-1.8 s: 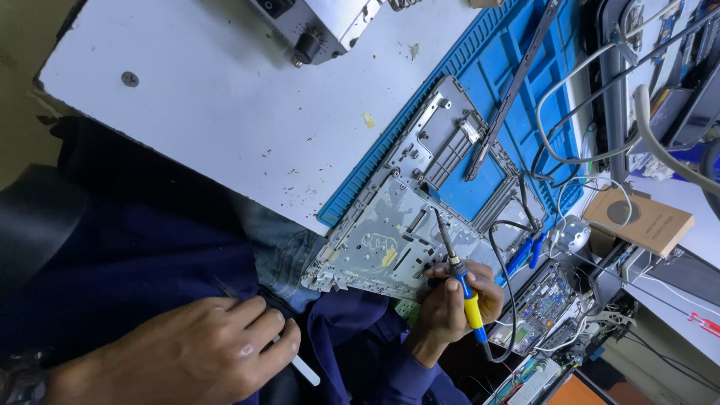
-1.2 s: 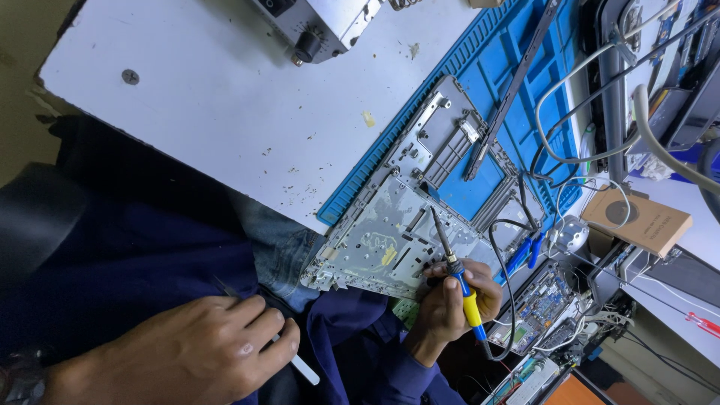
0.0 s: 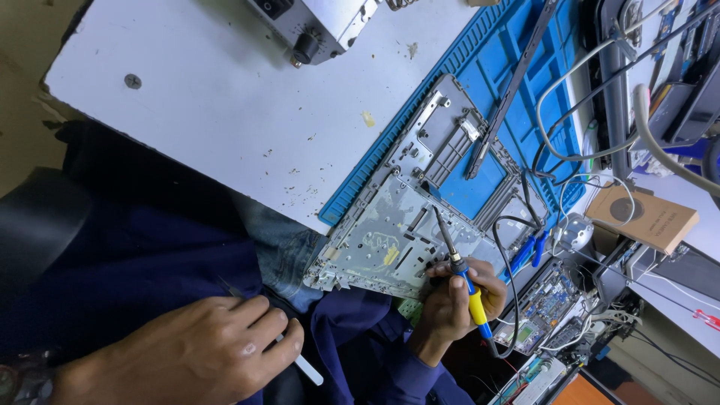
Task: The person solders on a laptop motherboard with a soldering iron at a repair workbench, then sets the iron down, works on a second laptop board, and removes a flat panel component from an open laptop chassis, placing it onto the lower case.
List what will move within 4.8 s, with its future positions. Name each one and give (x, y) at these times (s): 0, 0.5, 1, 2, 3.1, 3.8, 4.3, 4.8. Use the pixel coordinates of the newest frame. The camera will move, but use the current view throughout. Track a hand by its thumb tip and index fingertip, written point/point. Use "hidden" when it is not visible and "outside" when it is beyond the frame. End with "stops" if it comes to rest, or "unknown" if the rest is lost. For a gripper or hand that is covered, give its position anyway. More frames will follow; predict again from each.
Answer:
blue and yellow soldering iron: (472, 298) (474, 297) (510, 310) (504, 316) (468, 301) (497, 311) (498, 308) (506, 307)
metal tweezers: (273, 334) (273, 333) (286, 342) (398, 229) (402, 249) (420, 207) (406, 207) (401, 210)
left hand: (272, 347)/(295, 326) (290, 364)/(297, 326) (298, 341)/(308, 332) (426, 249)/(443, 227) (427, 272)/(429, 251) (442, 215)/(430, 217) (434, 221)/(432, 210) (421, 198)/(417, 214)
right hand: (456, 277)/(468, 277) (460, 275)/(470, 276) (509, 304)/(500, 285) (499, 294)/(499, 287) (453, 281)/(459, 274) (493, 286)/(497, 285) (493, 282)/(496, 280) (500, 284)/(500, 279)

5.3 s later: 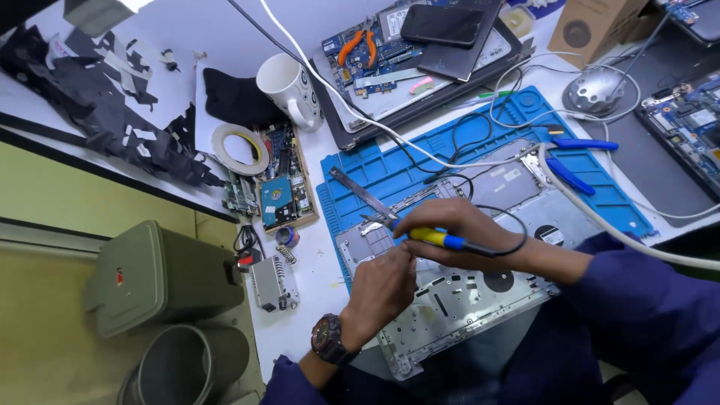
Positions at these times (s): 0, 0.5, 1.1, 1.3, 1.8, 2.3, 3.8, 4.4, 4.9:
blue and yellow soldering iron: (421, 233) (374, 189) (381, 192) (380, 196) (383, 181) (398, 177) (385, 179) stops
metal tweezers: (390, 278) (390, 273) (356, 264) (356, 252) (370, 246) (369, 252) (377, 256) stops
left hand: (414, 260)/(405, 264) (404, 265)/(406, 261) (381, 246)/(378, 248) (382, 241)/(375, 238) (391, 236)/(381, 241) (387, 242)/(381, 254) (391, 243)/(387, 263) (393, 251)/(392, 260) (394, 252)/(394, 261)
right hand: (403, 241)/(394, 235) (355, 189)/(350, 187) (363, 190)/(355, 187) (362, 192)/(353, 188) (362, 185)/(357, 183) (380, 179)/(379, 176) (364, 185)/(377, 178) stops

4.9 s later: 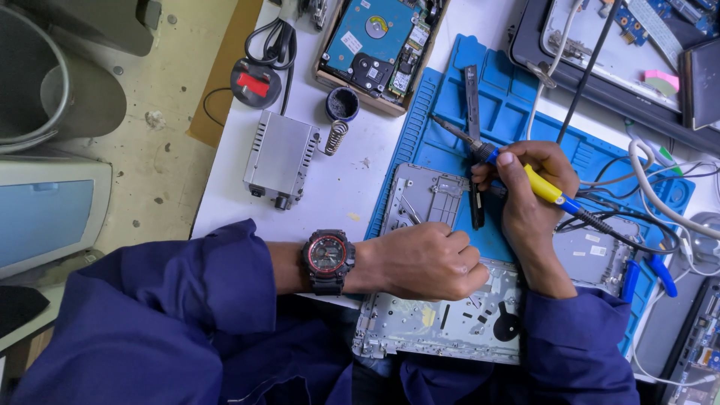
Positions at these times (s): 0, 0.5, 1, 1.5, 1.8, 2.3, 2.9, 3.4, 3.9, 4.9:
blue and yellow soldering iron: (531, 180) (547, 183) (544, 182) (539, 177) (537, 170) (535, 166) (537, 180) (534, 184) (546, 176) (550, 180)
left hand: (468, 265)/(457, 270) (470, 253)/(448, 273) (473, 257)/(446, 276) (471, 260)/(447, 276) (463, 265)/(453, 276) (466, 258)/(443, 279) stops
right hand: (507, 156)/(507, 152) (514, 155)/(521, 162) (512, 160)/(523, 160) (519, 159)/(520, 146) (532, 142)/(514, 129) (547, 141)/(517, 146) (521, 165)/(510, 166) (512, 165)/(503, 167) (522, 172)/(514, 160) (521, 174)/(515, 168)

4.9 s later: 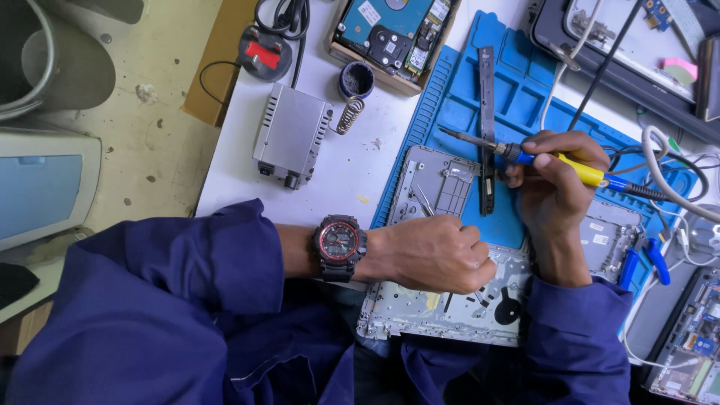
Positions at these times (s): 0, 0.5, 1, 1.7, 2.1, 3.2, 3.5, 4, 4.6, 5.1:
blue and yellow soldering iron: (567, 168) (539, 209) outside (412, 41) stops
metal tweezers: (449, 244) (447, 249) (443, 252) (469, 268) (489, 293) (510, 109) (489, 113) (494, 115) (485, 122) (472, 128)
left hand: (476, 249)/(452, 266) (472, 268)/(456, 270) (473, 276)/(454, 272) (492, 290)/(489, 277) (515, 308)/(497, 298) (512, 290)/(513, 295) (511, 286)/(512, 293) (509, 282)/(503, 288) (500, 261)/(492, 262) (509, 253)/(502, 242)
right hand: (538, 162)/(531, 155) (484, 210)/(481, 182) outside/(449, 13) (439, 153)/(431, 112) (512, 272)/(506, 230) (484, 90)/(490, 76) (468, 95)/(473, 79) (474, 92)/(474, 77) (466, 101)/(465, 85) (454, 105)/(449, 91)

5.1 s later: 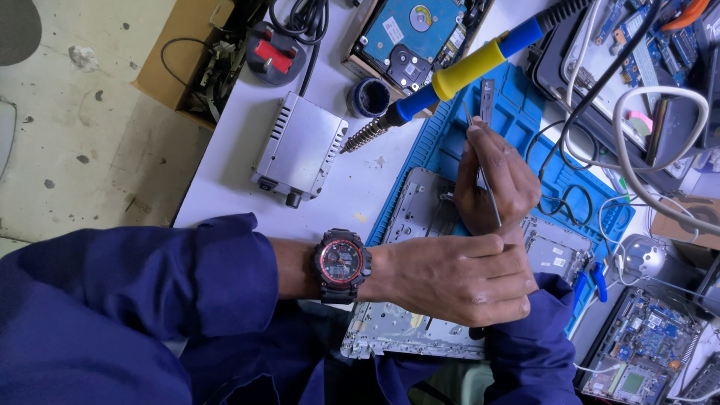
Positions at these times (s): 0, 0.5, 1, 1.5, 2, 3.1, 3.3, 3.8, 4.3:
metal tweezers: (484, 169) (536, 148) (534, 151) (546, 144) (536, 139) (542, 175) (555, 284) hidden hidden
left hand: (515, 296)/(507, 284) (460, 187)/(462, 158) (466, 149)/(461, 160) (418, 149)/(488, 118) (413, 137)/(492, 108) (420, 139)/(499, 119) (413, 153)/(496, 134) (448, 280)/(471, 260) (384, 350)/(484, 326)
right hand: (468, 143)/(465, 130) (503, 136)/(504, 126) (508, 150)/(514, 138) (504, 146)/(510, 136) (500, 138)/(504, 132) (499, 180)/(508, 178) (521, 285)/(519, 271) (592, 320)/(587, 309) (576, 307)/(588, 297)

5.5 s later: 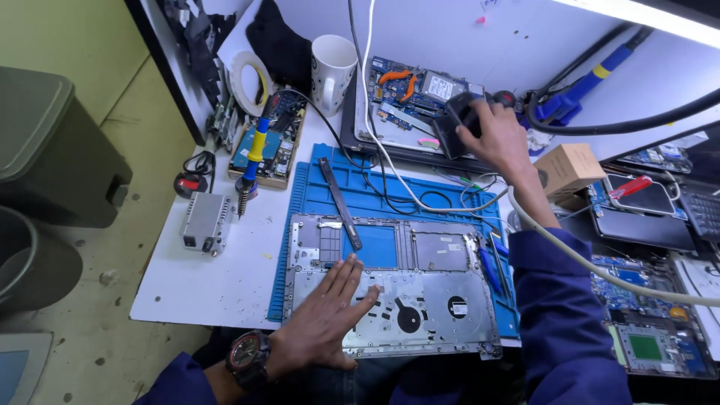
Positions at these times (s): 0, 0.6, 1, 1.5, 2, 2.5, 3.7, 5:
black smartphone: (468, 114) (445, 189) (450, 192) stops
dark flat rectangular panel: (459, 133) (459, 133) (466, 127) (465, 129) (473, 106) (483, 110) (706, 165) (572, 125)
right hand: (460, 128)/(474, 107) (443, 198)/(444, 175) (450, 173)/(434, 139) (473, 149)/(452, 116) (469, 140)/(493, 76) (491, 125)/(503, 78) outside (602, 120)/(603, 115)

